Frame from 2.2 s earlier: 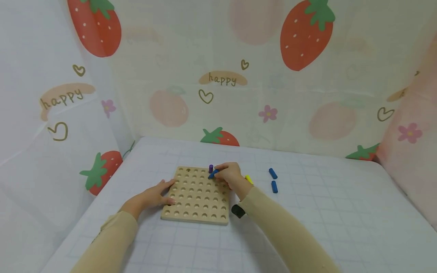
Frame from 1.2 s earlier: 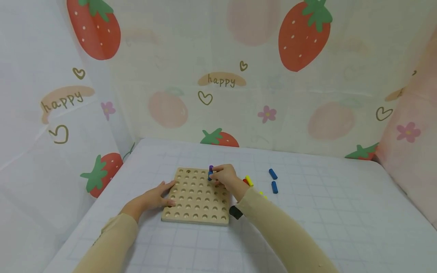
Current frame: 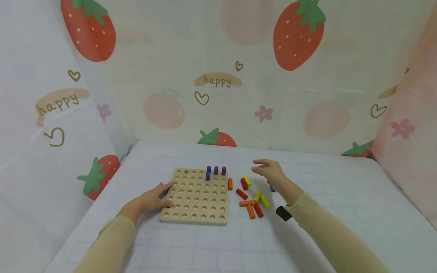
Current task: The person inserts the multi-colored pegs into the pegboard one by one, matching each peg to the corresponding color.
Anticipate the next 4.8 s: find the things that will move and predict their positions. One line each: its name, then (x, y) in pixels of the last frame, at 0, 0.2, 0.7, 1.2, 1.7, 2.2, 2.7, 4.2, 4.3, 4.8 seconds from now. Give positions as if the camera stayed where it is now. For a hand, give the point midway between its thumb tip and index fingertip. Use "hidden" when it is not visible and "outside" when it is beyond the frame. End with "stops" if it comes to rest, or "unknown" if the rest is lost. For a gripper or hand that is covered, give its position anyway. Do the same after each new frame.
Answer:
blue peg: (272, 187) (272, 187) (272, 187) (272, 185) (273, 186) (274, 184) (272, 184) (251, 176) (250, 175) (236, 174)
right hand: (248, 163) (253, 164) (263, 173) (264, 181) (265, 181) (267, 183) (265, 183) (246, 170) (245, 170) (235, 170)

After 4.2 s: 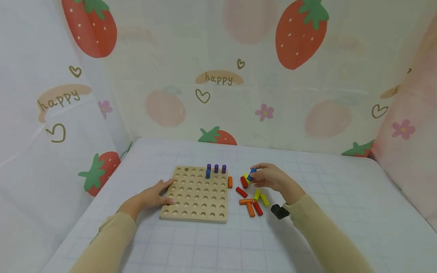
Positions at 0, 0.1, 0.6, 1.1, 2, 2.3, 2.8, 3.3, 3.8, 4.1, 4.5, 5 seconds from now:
blue peg: (251, 174) (250, 174) (237, 172) (226, 173) (217, 175) stops
right hand: (246, 169) (245, 168) (235, 168) (226, 167) (216, 169) (216, 168) (221, 166) (241, 161) (257, 162) (263, 162) (265, 166) (265, 169)

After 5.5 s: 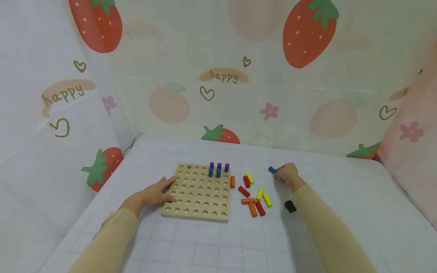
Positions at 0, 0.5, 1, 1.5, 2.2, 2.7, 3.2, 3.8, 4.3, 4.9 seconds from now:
blue peg: (272, 170) (275, 168) (273, 167) (269, 166) (257, 167) (249, 168) (241, 170) (232, 171) (228, 173) (226, 173)
right hand: (269, 171) (270, 170) (269, 168) (266, 164) (257, 161) (249, 162) (240, 164) (230, 166) (225, 168) (232, 166)

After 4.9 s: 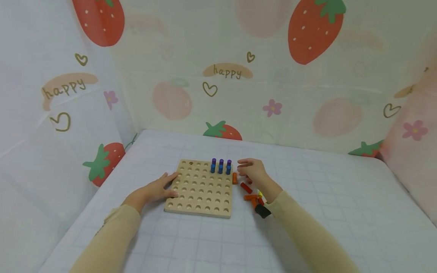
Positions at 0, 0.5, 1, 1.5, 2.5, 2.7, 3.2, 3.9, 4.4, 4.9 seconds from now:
yellow peg: (269, 197) (269, 197) (269, 197) (269, 197) (269, 194) (267, 192) (266, 188) (248, 174) (238, 169) (229, 169)
right hand: (234, 163) (251, 166) (257, 180) (262, 190) (261, 190) (260, 189) (259, 183) (243, 168) (236, 163) (228, 164)

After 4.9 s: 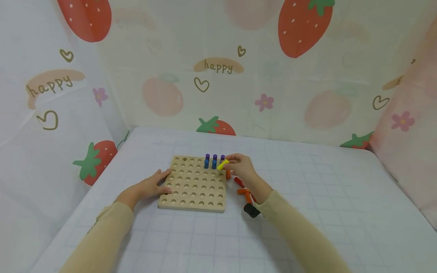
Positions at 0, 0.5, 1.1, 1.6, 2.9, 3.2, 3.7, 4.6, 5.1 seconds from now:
yellow peg: (223, 165) (215, 167) (209, 170) (207, 170) stops
right hand: (221, 159) (214, 162) (208, 166) (205, 166) (208, 166) (219, 161) (242, 164) (248, 180) (247, 181)

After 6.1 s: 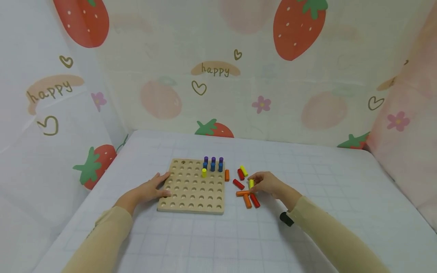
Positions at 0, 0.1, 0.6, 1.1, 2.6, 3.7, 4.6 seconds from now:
yellow peg: (251, 184) (251, 184) (250, 181) (240, 175) (219, 171) (213, 173) (212, 174)
right hand: (244, 182) (243, 182) (242, 177) (234, 171) (217, 166) (211, 167) (229, 163)

